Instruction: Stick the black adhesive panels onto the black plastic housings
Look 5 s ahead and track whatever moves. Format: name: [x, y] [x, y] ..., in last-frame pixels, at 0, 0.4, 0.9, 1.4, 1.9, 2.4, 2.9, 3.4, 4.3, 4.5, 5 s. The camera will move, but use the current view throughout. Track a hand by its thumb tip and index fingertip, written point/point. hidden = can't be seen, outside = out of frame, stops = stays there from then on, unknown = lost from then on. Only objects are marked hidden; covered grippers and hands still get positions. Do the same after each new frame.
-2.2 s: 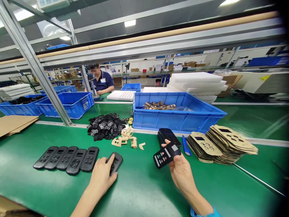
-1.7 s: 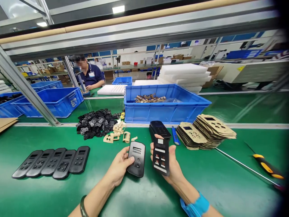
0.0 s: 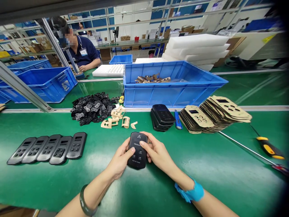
black plastic housing: [137, 151] [136, 150] [137, 148] [162, 110] stops
black plastic housing: [77, 145] [77, 145] [77, 145] [77, 145] [77, 145] [77, 145] [77, 145] [77, 145] [109, 146] [126, 144] [135, 148]
black adhesive panel: [138, 149] [137, 149] [138, 147] [163, 108] stops
black adhesive panel: hidden hidden hidden hidden [191, 112] [195, 109] [143, 155] [176, 128] [157, 138] [160, 141] [156, 145]
tan backing paper: hidden hidden hidden hidden [190, 111] [176, 119] [161, 129] [143, 141] [121, 128] stops
left hand: [137, 147]/[136, 137] [139, 151]/[137, 137] [146, 165]/[130, 131] [138, 157]/[135, 138] [140, 159]/[139, 143] [139, 155]/[138, 144] [135, 150]/[131, 154] [130, 140]/[127, 144] [110, 154]/[103, 134] [127, 147]/[124, 130] [130, 140]/[132, 138]
right hand: [140, 142]/[138, 134] [139, 142]/[137, 133] [139, 141]/[141, 134] [164, 101]/[162, 100] [192, 111]/[192, 112] [201, 109]/[197, 105] [137, 161]/[133, 144] [189, 132]/[172, 118] [168, 134]/[153, 125] [174, 134]/[159, 122] [157, 132]/[148, 125]

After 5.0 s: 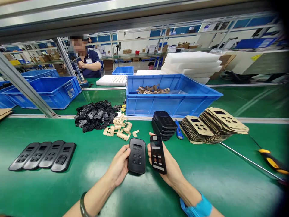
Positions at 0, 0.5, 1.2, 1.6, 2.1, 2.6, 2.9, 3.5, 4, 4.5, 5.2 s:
black plastic housing: [137, 157] [138, 159] [139, 159] [140, 160] [139, 161] [139, 159] [148, 145] [164, 118] stops
black adhesive panel: [158, 154] [140, 158] [140, 158] [140, 159] [139, 160] [140, 157] [148, 144] [164, 116] stops
black adhesive panel: hidden hidden hidden hidden hidden hidden hidden [188, 124] [192, 132] [143, 166] [179, 139]
left hand: [133, 148]/[134, 146] [135, 150]/[137, 146] [139, 154]/[139, 145] [142, 161]/[139, 146] [142, 159]/[140, 147] [151, 173]/[138, 143] [146, 178]/[131, 142] [142, 169]/[138, 148] [140, 162]/[140, 152] [136, 159]/[132, 162] [120, 141]/[119, 130]
right hand: [159, 141]/[150, 134] [145, 148]/[143, 141] [143, 151]/[142, 140] [143, 151]/[141, 145] [141, 153]/[140, 144] [143, 150]/[143, 141] [152, 135]/[152, 129] [184, 121]/[185, 119] [197, 129]/[189, 123] [138, 179]/[134, 153] [200, 142]/[181, 129]

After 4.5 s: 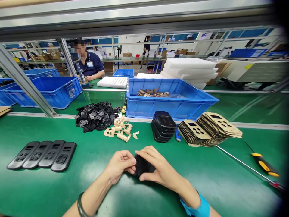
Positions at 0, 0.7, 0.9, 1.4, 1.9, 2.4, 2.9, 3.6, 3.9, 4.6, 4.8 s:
black plastic housing: [64, 156] [64, 156] [59, 154] [113, 158] [139, 159] [137, 157] [136, 158] [137, 158] [136, 159] [138, 161] [139, 161]
black adhesive panel: [144, 166] [179, 141] [170, 144] [164, 152] [165, 156] [157, 163] [157, 163] [157, 162] [160, 159] [147, 157] [145, 159]
left hand: [138, 159]/[133, 162] [122, 141]/[120, 131] [87, 147]/[79, 138] [113, 167]/[108, 144] [142, 154]/[139, 148] [143, 164]/[136, 147] [139, 153]/[136, 149] [142, 164]/[136, 149] [140, 156]/[136, 150] [139, 173]/[140, 150] [138, 166]/[139, 149]
right hand: [139, 179]/[135, 153] [200, 144]/[181, 131] [185, 145]/[169, 133] [179, 149]/[159, 139] [178, 144]/[157, 135] [165, 147]/[146, 142] [163, 148]/[143, 144] [162, 145]/[143, 143] [154, 148]/[149, 138] [151, 147]/[148, 140] [150, 149]/[146, 141]

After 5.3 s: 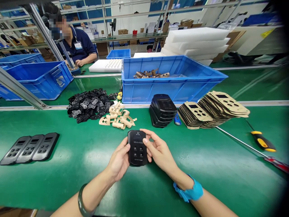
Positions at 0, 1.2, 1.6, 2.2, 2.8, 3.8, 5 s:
black plastic housing: [137, 148] [137, 148] [137, 149] [137, 149] [138, 151] [137, 148] [166, 100]
black adhesive panel: [138, 147] [138, 147] [138, 148] [138, 148] [139, 150] [137, 147] [167, 98]
left hand: [132, 144]/[134, 135] [132, 141]/[136, 135] [132, 142]/[134, 136] [137, 146]/[136, 136] [139, 149]/[138, 136] [150, 163]/[139, 138] [135, 145]/[139, 142]
right hand: [143, 138]/[140, 131] [142, 140]/[141, 130] [139, 143]/[139, 130] [140, 143]/[139, 130] [140, 141]/[138, 133] [140, 140]/[140, 132] [190, 112]/[190, 110]

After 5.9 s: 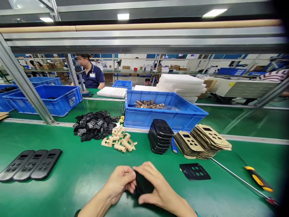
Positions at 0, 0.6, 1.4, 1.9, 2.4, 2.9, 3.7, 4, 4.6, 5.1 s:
black plastic housing: [46, 164] [46, 164] [58, 164] [126, 164] [138, 171] [141, 173] [142, 174] [142, 175] [141, 171] [155, 155]
black adhesive panel: [143, 184] [178, 153] [153, 164] [161, 168] [147, 169] [143, 172] [142, 173] [143, 174] [141, 170] [155, 154]
tan backing paper: hidden [130, 164] [127, 145] hidden hidden hidden hidden hidden hidden hidden
left hand: [137, 172]/[134, 178] [131, 158]/[128, 160] [60, 170]/[55, 159] [129, 166]/[125, 148] [136, 163]/[137, 158] [138, 166]/[138, 159] [142, 171]/[141, 159] [143, 174]/[140, 159] [153, 191]/[140, 157] [143, 198]/[136, 156]
right hand: [139, 209]/[133, 169] [195, 154]/[176, 142] [162, 156]/[148, 150] [171, 156]/[153, 146] [151, 159]/[147, 151] [146, 164]/[143, 155] [145, 166]/[144, 155] [145, 165]/[142, 159] [143, 166]/[145, 155] [160, 145]/[159, 138]

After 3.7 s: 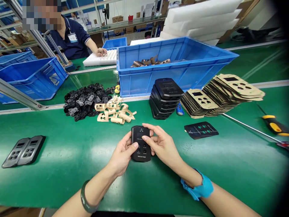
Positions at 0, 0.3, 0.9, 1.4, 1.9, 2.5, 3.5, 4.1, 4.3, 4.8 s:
black plastic housing: [140, 144] [141, 145] [139, 142] [155, 123] [167, 83] stops
black plastic housing: [32, 150] [32, 150] [32, 150] [32, 150] [32, 150] [32, 150] [32, 150] [31, 151] [44, 148] [99, 146]
black plastic housing: [16, 153] [16, 153] [16, 153] [16, 153] [16, 153] [16, 153] [16, 153] [16, 153] [17, 162] [63, 150]
black adhesive panel: [141, 143] [141, 144] [140, 140] [155, 122] [168, 80] stops
black adhesive panel: [201, 130] [201, 130] [201, 130] [201, 130] [201, 130] [186, 133] [187, 121] [170, 128] [162, 133] [160, 136]
tan backing paper: hidden hidden hidden hidden hidden hidden [144, 134] [113, 145] stops
left hand: [140, 142]/[139, 129] [142, 144]/[138, 129] [153, 159]/[138, 127] [142, 165]/[134, 127] [142, 162]/[142, 135] [143, 160]/[145, 141] [129, 135]/[125, 138] [50, 135]/[38, 133] [53, 145]/[41, 143] [99, 155]/[96, 140]
right hand: [143, 135]/[142, 124] [144, 135]/[141, 128] [142, 136]/[143, 124] [161, 111]/[160, 103] [186, 86]/[181, 91] [181, 134]/[180, 127] [201, 130]/[176, 105] [181, 125]/[162, 114] [170, 127]/[154, 118] [169, 132]/[152, 120]

